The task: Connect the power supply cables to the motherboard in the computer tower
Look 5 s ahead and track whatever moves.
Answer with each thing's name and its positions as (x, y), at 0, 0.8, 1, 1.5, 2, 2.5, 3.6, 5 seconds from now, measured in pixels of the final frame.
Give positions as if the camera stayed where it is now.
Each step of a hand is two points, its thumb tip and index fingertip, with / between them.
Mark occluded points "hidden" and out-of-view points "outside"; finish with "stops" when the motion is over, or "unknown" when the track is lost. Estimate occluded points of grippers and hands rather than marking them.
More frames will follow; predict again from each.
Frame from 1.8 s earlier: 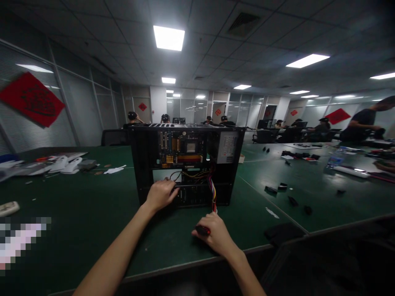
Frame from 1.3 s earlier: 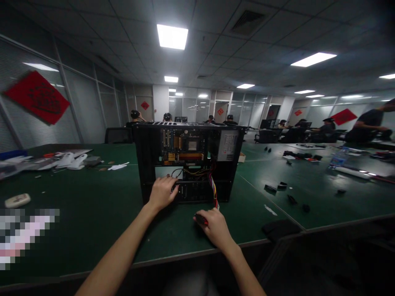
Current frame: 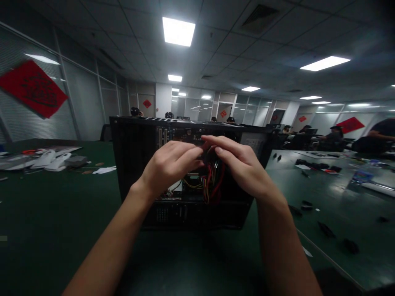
multicolored power cable bundle with black connector: (211, 169) (193, 176) (194, 178) (190, 184) stops
left hand: (201, 165)/(205, 156) (190, 166)/(192, 161) (189, 174)/(190, 171) (188, 178)/(187, 177) (185, 177)/(187, 178) (187, 177)/(188, 177) stops
right hand: (213, 150)/(200, 139) (201, 174)/(196, 172) (204, 175)/(201, 173) (196, 185)/(196, 182) (196, 186)/(194, 184) (197, 181)/(193, 177) (196, 178)/(193, 175) (199, 177)/(196, 174)

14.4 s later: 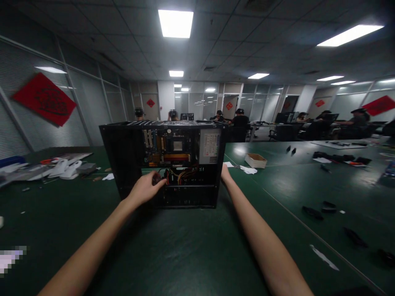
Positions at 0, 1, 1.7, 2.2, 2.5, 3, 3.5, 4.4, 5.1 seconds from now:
multicolored power cable bundle with black connector: (167, 176) (168, 164) (183, 162) (183, 162) (184, 162) (182, 160) (177, 167) (181, 169) (179, 172)
left hand: (166, 178)/(161, 178) (172, 154)/(172, 145) (179, 158)/(181, 153) (179, 161)/(179, 145) (182, 161)/(179, 144) (176, 157)/(176, 146) (174, 159)/(177, 152) (174, 165)/(175, 164) (172, 168)/(174, 166)
right hand: (216, 154)/(215, 156) (164, 173)/(163, 167) (177, 155)/(180, 163) (181, 154)/(181, 162) (181, 152)/(183, 162) (186, 147)/(180, 150) (181, 160)/(175, 150) (192, 166)/(187, 162) (188, 170)/(186, 169)

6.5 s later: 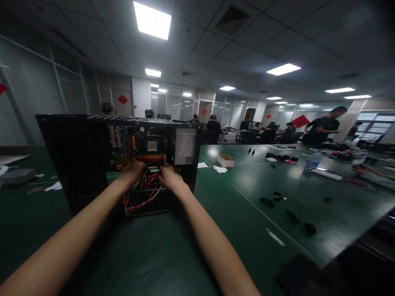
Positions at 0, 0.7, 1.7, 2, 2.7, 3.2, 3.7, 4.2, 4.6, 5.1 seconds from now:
left hand: (147, 170)/(147, 173) (143, 204)/(146, 192) (112, 173)/(125, 173) (133, 190)/(143, 188) (123, 185)/(130, 184) (143, 177)/(146, 177) (146, 178)/(149, 180) stops
right hand: (160, 177)/(160, 173) (161, 175)/(162, 172) (163, 170)/(163, 165) (161, 170)/(162, 167) (159, 168)/(157, 163) (156, 171)/(155, 170) stops

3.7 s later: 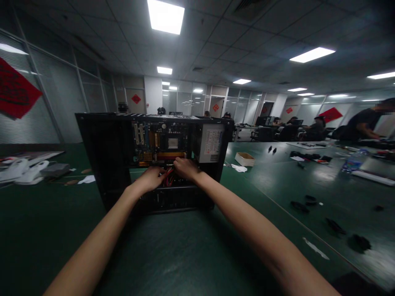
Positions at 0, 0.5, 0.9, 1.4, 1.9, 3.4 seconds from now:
left hand: (168, 174)/(169, 176) (167, 174)/(169, 177) (167, 174)/(169, 177) (167, 174)/(169, 177) (167, 167)/(168, 168) (166, 167)/(169, 169)

